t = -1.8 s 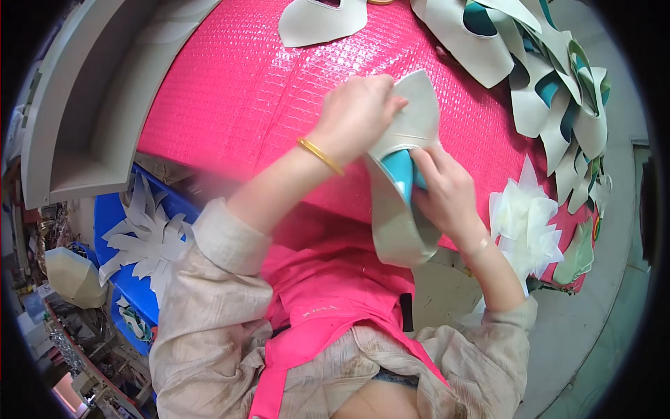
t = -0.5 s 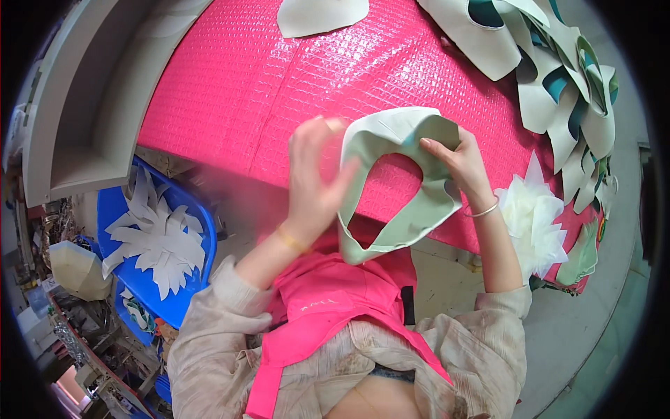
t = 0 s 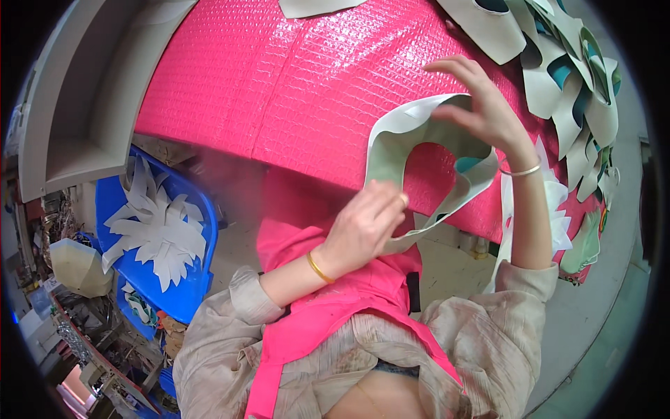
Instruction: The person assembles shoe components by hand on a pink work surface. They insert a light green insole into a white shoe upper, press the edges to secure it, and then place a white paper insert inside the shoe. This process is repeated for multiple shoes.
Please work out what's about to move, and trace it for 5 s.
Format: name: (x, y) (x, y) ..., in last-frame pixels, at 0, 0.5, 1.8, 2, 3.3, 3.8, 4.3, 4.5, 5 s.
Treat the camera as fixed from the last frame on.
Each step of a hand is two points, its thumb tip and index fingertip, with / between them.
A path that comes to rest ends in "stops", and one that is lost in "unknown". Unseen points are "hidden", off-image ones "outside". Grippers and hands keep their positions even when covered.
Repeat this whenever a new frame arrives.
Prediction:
mint green shoe upper: (424, 162) (415, 178) (433, 163) (431, 166) (451, 175) (456, 171) (465, 166) (467, 167) (452, 182)
left hand: (391, 214)/(394, 199) (391, 200)/(393, 171) (418, 162)/(424, 138) (419, 263)/(417, 245) (438, 175)/(443, 152) (447, 167)/(444, 158) (451, 163)/(452, 155) (470, 143)/(475, 134) (491, 149)/(490, 144)
right hand: (433, 108)/(429, 77) (399, 137)/(395, 122) (446, 114)/(441, 108) (445, 143)/(442, 127) (452, 140)/(453, 122) (460, 132)/(466, 119) (485, 164)/(491, 150) (488, 163)/(488, 153) (489, 197)/(486, 174)

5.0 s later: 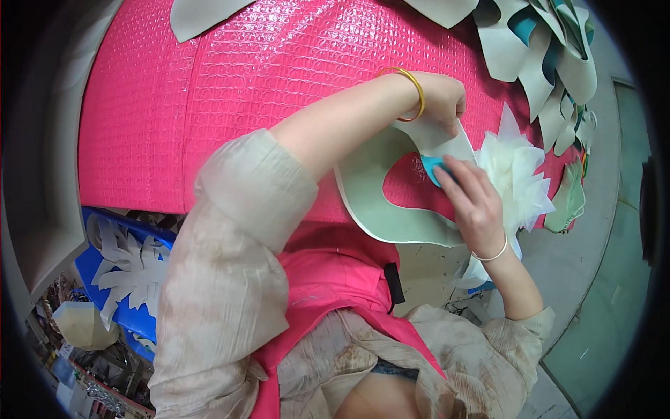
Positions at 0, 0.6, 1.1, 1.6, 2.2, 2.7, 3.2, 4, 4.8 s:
mint green shoe upper: (408, 178) (408, 182) (408, 185) (409, 182) (403, 190) (392, 163) (402, 165) (406, 160) (408, 164)
left hand: (450, 131)/(449, 124) (453, 144)/(455, 142) (452, 138)/(454, 135) (454, 146)/(455, 132) (449, 139)/(448, 129) (376, 188)/(378, 157) (377, 178)/(389, 147) (396, 166)/(404, 145) (404, 172)/(419, 151)
right hand: (453, 191)/(447, 167) (470, 176)/(459, 155) (460, 178)/(462, 170) (460, 192)/(463, 184) (444, 187)/(431, 166) (406, 145)/(407, 131) (412, 129)/(427, 126) (421, 141)/(436, 117) (432, 153)/(440, 122)

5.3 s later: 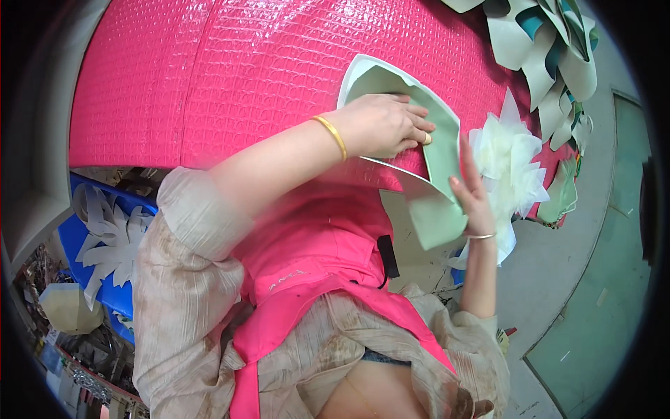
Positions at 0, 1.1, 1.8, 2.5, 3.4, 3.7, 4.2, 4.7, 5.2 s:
mint green shoe upper: (419, 141) (395, 133) (404, 132) (339, 110) (337, 107) (342, 75) (296, 69) (293, 60) (337, 94)
left hand: (414, 144)/(425, 137) (395, 134)/(414, 110) (437, 213)/(424, 192) (276, 176)/(289, 144) (309, 171)/(323, 149) (340, 136)/(350, 116) (232, 54)/(254, 44) (250, 28)/(265, 28) (318, 6)/(325, 10)
right hand: (449, 179)/(462, 138) (400, 180)/(417, 130) (444, 111)/(441, 82) (384, 164)/(365, 129) (388, 153)/(370, 128) (466, 60)/(454, 35) (339, 129)/(338, 107) (282, 89)/(308, 113) (339, 235)/(343, 200)

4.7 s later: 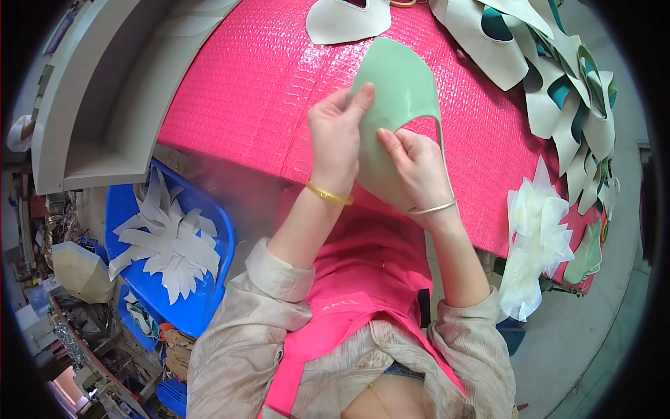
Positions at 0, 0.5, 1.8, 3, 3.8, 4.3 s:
mint green shoe upper: (398, 115) (419, 146) (502, 191) (585, 254) (593, 252) (593, 252)
left hand: (371, 85)/(378, 88) (409, 78)/(413, 82) (439, 272)/(448, 256) (459, 122)/(463, 110) (426, 40)/(420, 12) outside
right hand: (382, 135)/(395, 157) (403, 256)/(413, 225) (557, 214)/(535, 172) (601, 224)/(605, 217) outside outside

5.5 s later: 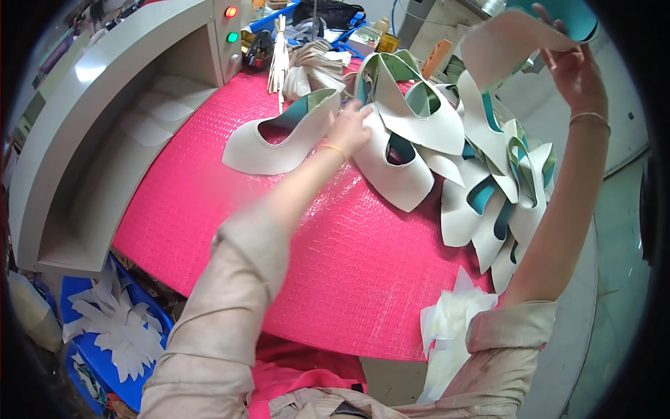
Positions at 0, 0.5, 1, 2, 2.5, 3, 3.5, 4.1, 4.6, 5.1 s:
white shoe upper with green heel lining: (518, 40) (454, 311) (306, 287) (346, 302) stops
translucent white toe piece: hidden hidden hidden (479, 318) (479, 318) (479, 318) (479, 318) (479, 318) (493, 302) (496, 323)
left hand: (375, 135)/(372, 104) (426, 289)/(440, 245) (302, 232)/(303, 210) (437, 328)/(450, 321) (436, 353)/(451, 346) (435, 351)/(450, 345) (433, 353)/(450, 346) (440, 350)/(448, 344) (441, 340)/(450, 334) (502, 309)/(491, 318)
right hand: (570, 31)/(550, 18) (510, 304)/(519, 247) (453, 322)/(451, 315) (467, 344)/(469, 338) (482, 332)/(484, 329) (471, 336)/(474, 334) (469, 338)/(475, 333) (479, 326)/(485, 316) (514, 299)/(516, 297) (487, 336)/(493, 326)

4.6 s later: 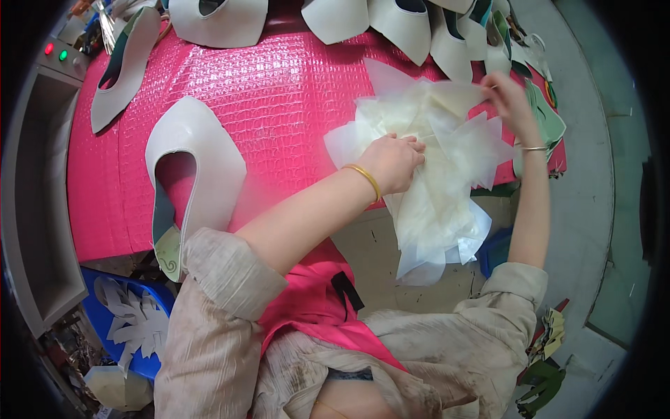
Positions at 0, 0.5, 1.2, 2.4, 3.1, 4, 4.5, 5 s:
white shoe upper with green heel lining: (193, 176) (193, 176) (209, 197) (212, 214) (213, 212) (205, 148) (205, 148) (191, 139)
translucent white toe piece: (456, 98) (449, 109) (230, 120) (194, 166) (178, 174) (149, 113) (149, 113) (167, 104)
long white insert strip: hidden hidden hidden hidden hidden (49, 146) (94, 187) (296, 101)
left hand: (405, 172)/(418, 162) (452, 85)/(449, 112) (170, 172)/(170, 163) (177, 171)/(168, 152) (159, 226)/(154, 198) (37, 161)/(40, 162) unknown
right hand: (491, 91)/(492, 88) (450, 139)/(448, 116) (217, 123)/(203, 142) (194, 148)/(212, 149) (216, 196)/(203, 160) (171, 121)/(159, 117) (45, 235)/(39, 191) (305, 87)/(302, 64)

